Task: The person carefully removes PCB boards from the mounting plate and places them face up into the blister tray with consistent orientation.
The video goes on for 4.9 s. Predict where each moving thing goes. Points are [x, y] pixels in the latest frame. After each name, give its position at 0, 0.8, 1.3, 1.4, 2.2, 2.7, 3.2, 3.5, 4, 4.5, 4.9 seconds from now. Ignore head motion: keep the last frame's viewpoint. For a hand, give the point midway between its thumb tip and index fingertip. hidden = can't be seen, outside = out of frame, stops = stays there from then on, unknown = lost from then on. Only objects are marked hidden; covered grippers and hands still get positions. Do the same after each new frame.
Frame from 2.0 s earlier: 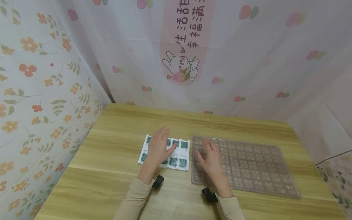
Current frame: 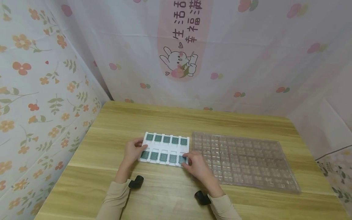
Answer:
small green square PCB: [182, 159] [182, 160] [183, 158] [183, 158] [190, 151] [194, 146] [197, 141] [198, 138] stops
right hand: [184, 161] [184, 161] [185, 159] [185, 159] [191, 152] [195, 147] [199, 141] [200, 138] stops

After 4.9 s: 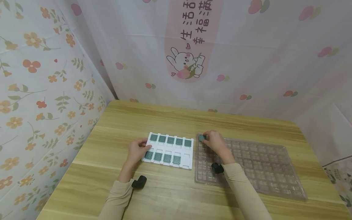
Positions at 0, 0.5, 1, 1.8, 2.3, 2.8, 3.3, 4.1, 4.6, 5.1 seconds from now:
right hand: [205, 139] [205, 139] [204, 139] [199, 143] [194, 149] [187, 156] [181, 159] [180, 160] [180, 160] [182, 158]

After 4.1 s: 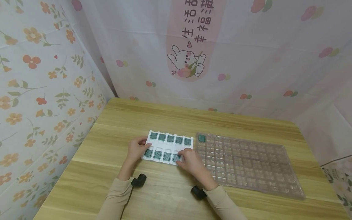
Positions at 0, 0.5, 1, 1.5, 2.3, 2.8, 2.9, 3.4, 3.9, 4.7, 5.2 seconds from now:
small green square PCB: [177, 158] [177, 158] [179, 156] [183, 153] [192, 149] [197, 147] [197, 147] [204, 144] [208, 141] [211, 139] [211, 138]
right hand: [179, 159] [180, 159] [182, 157] [186, 154] [195, 151] [199, 149] [200, 149] [207, 145] [211, 143] [214, 140] [214, 140]

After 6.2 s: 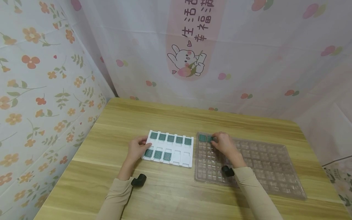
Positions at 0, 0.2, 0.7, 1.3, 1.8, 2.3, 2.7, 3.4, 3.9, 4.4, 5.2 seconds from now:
right hand: [214, 140] [214, 140] [211, 143] [206, 146] [200, 147] [194, 148] [189, 149] [178, 153] [173, 155] [170, 157] [170, 158]

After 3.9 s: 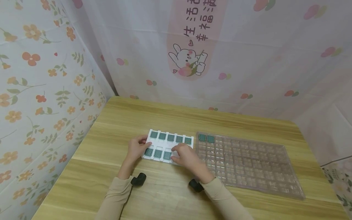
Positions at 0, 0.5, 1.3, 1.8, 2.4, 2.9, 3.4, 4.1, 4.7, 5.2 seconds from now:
small green square PCB: [167, 155] [167, 155] [167, 155] [168, 154] [175, 152] [182, 149] [187, 147] [194, 145] [200, 144] [205, 142]
right hand: [173, 155] [171, 157] [170, 157] [171, 156] [178, 153] [185, 150] [189, 150] [196, 148] [202, 146] [207, 144]

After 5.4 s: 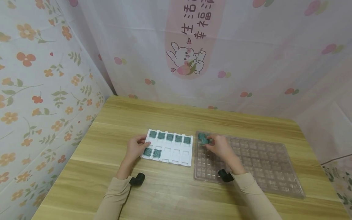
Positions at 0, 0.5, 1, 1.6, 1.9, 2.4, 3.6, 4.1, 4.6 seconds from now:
small green square PCB: [205, 141] [210, 140] [216, 138] [218, 138] [219, 138] [219, 138] [218, 139] [218, 139] hidden
right hand: [208, 143] [213, 141] [220, 139] [222, 139] [222, 139] [223, 139] [218, 139] [213, 139] [207, 140]

